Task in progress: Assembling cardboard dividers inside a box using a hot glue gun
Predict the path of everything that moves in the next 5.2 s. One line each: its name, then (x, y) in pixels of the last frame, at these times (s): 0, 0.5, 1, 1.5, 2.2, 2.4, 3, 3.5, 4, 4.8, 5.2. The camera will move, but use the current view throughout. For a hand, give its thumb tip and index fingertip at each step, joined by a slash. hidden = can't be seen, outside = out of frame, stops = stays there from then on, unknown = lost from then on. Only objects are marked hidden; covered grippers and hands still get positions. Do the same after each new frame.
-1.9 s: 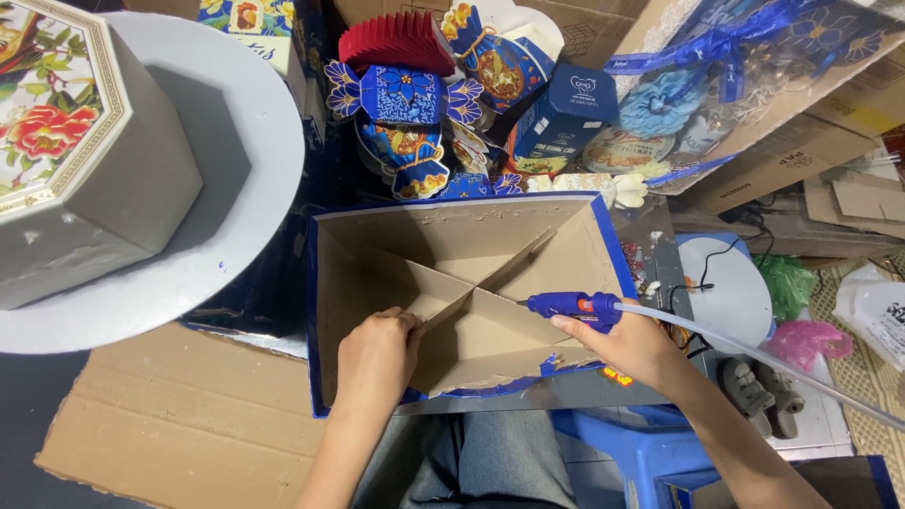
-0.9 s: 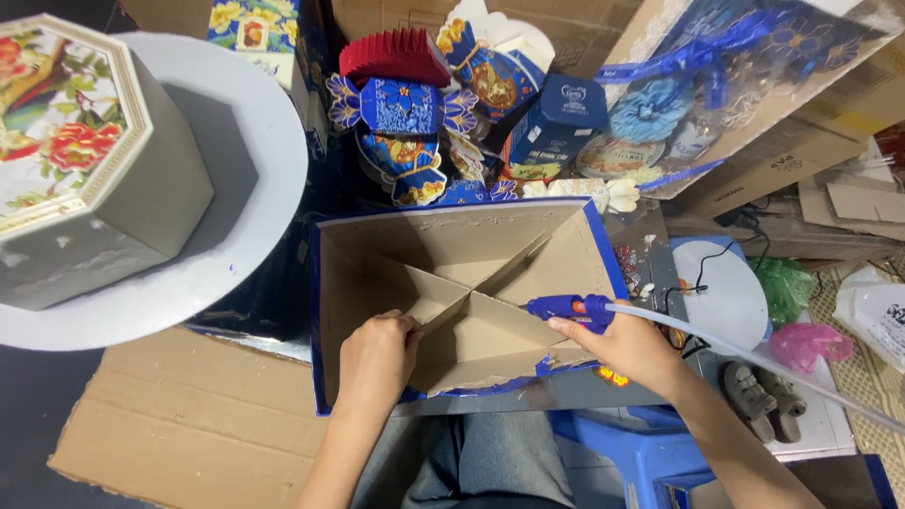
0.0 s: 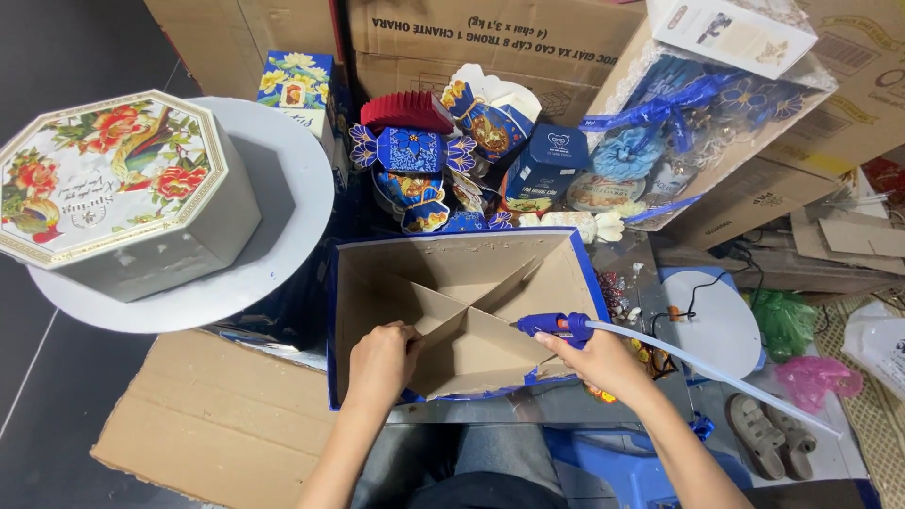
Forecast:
right hand: (546, 336)/(560, 355) (550, 335)/(568, 357) (545, 336)/(564, 353) (546, 333)/(565, 353) (546, 339)/(563, 357) (547, 327)/(583, 356) (553, 332)/(567, 353) (545, 335)/(554, 345) (544, 332)/(553, 342) (555, 337)/(566, 347) (554, 337)/(564, 346)

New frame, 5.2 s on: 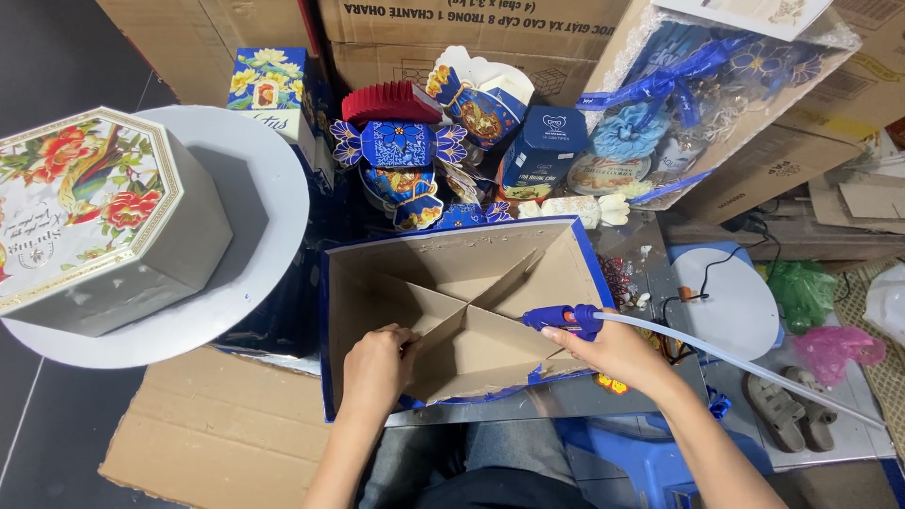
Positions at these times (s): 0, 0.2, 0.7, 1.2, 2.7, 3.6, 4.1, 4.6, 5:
blue hot glue gun: (567, 320) (568, 319) (571, 322) (567, 320) (573, 322) (576, 325) (584, 322) stops

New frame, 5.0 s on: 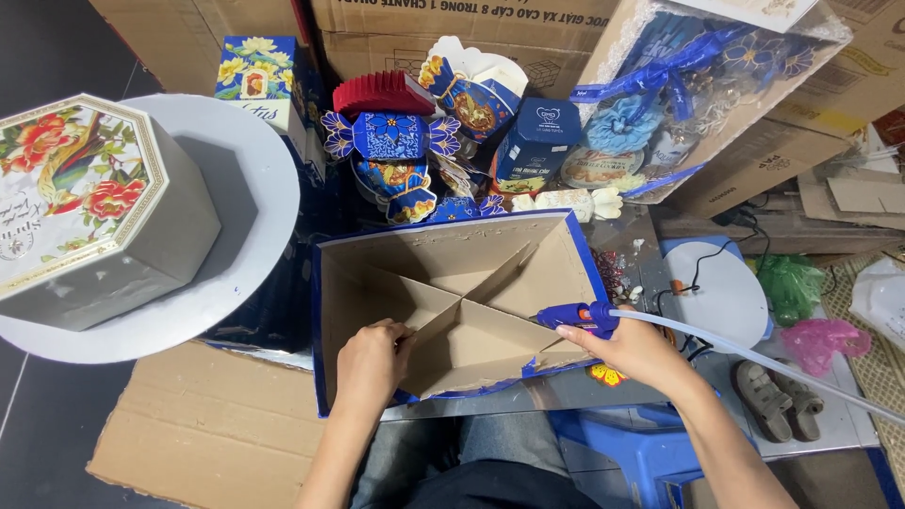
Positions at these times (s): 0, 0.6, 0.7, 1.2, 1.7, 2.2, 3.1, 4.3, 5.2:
blue hot glue gun: (581, 317) (579, 319) (579, 319) (579, 323) (585, 322) (585, 323) (588, 325) (591, 326) (597, 328)

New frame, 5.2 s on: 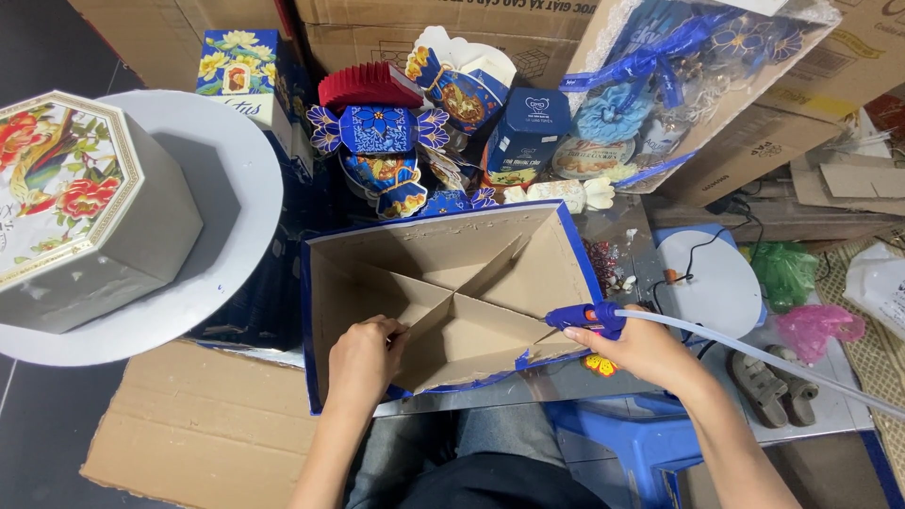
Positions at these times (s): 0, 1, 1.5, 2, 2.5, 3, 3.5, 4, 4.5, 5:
blue hot glue gun: (588, 318) (593, 317) (596, 319) (596, 319) (599, 320) (603, 321) (603, 322) (707, 322) (738, 322) (716, 349)
left hand: (400, 339)/(402, 333) (401, 339)/(401, 334) (401, 339)/(401, 334) (400, 340)/(400, 336) (400, 340)/(402, 335) (400, 339)/(401, 334) (400, 338)/(401, 334) (400, 337)/(399, 345) (314, 364)/(289, 331) (325, 381)/(319, 345)
right hand: (565, 329)/(580, 330) (570, 332)/(588, 335) (578, 332)/(594, 342) (578, 331)/(597, 345) (581, 330)/(599, 344) (583, 331)/(602, 344) (585, 334)/(604, 351) (692, 337)/(676, 352) (755, 347)/(723, 346) (720, 363)/(695, 372)

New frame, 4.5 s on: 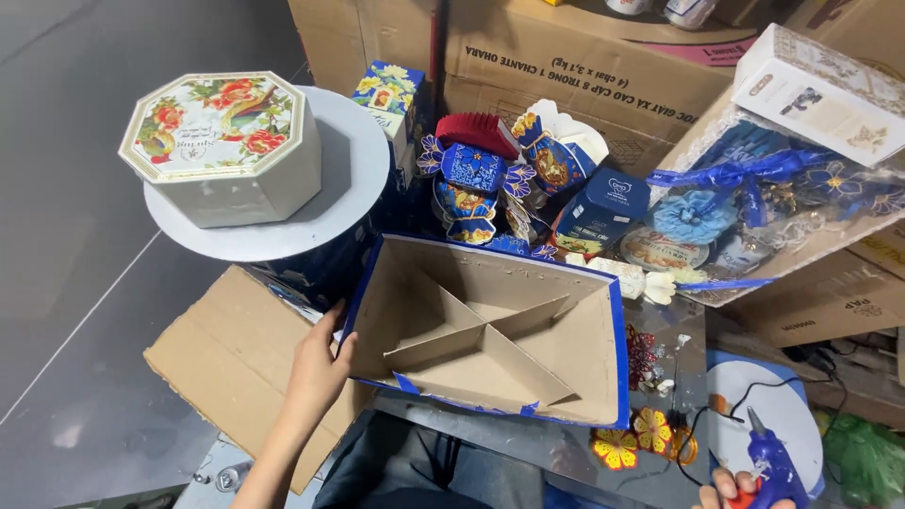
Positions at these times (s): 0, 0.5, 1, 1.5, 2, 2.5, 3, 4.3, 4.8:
blue hot glue gun: (772, 467) (731, 474) (622, 412) (492, 356) (435, 346) (434, 352) stops
blue-edged cardboard box with dividers: (488, 331) (482, 335) (482, 355) (483, 377) (493, 376) stops
left hand: (352, 335)/(343, 301) (354, 353)/(361, 323) (383, 440)/(362, 383) (391, 421)/(329, 387) (385, 365)/(388, 347) (387, 360)/(392, 355) stops
right hand: (787, 502)/(748, 486) (731, 490)/(701, 491) (583, 412)/(574, 439) (467, 369)/(487, 400) (418, 355)/(441, 390) (418, 363)/(435, 388) (418, 367)/(434, 390) (419, 365)/(436, 388) (414, 358)/(433, 380)

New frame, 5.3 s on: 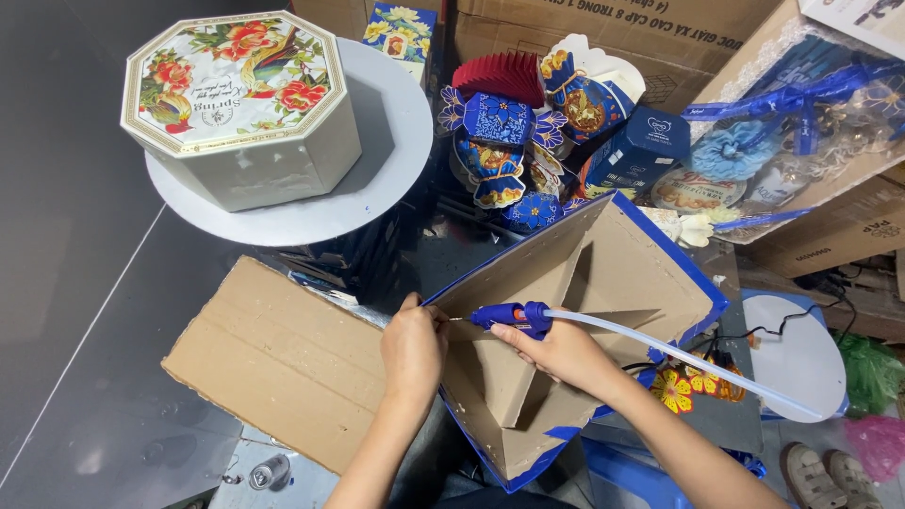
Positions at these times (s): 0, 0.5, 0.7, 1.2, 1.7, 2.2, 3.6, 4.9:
right hand: (496, 330)/(521, 357) (493, 334)/(516, 359) (499, 328)/(522, 352) (495, 328)/(518, 350) (496, 327)/(517, 348) (498, 325)/(521, 347) (500, 316)/(526, 339) (508, 318)/(531, 341)

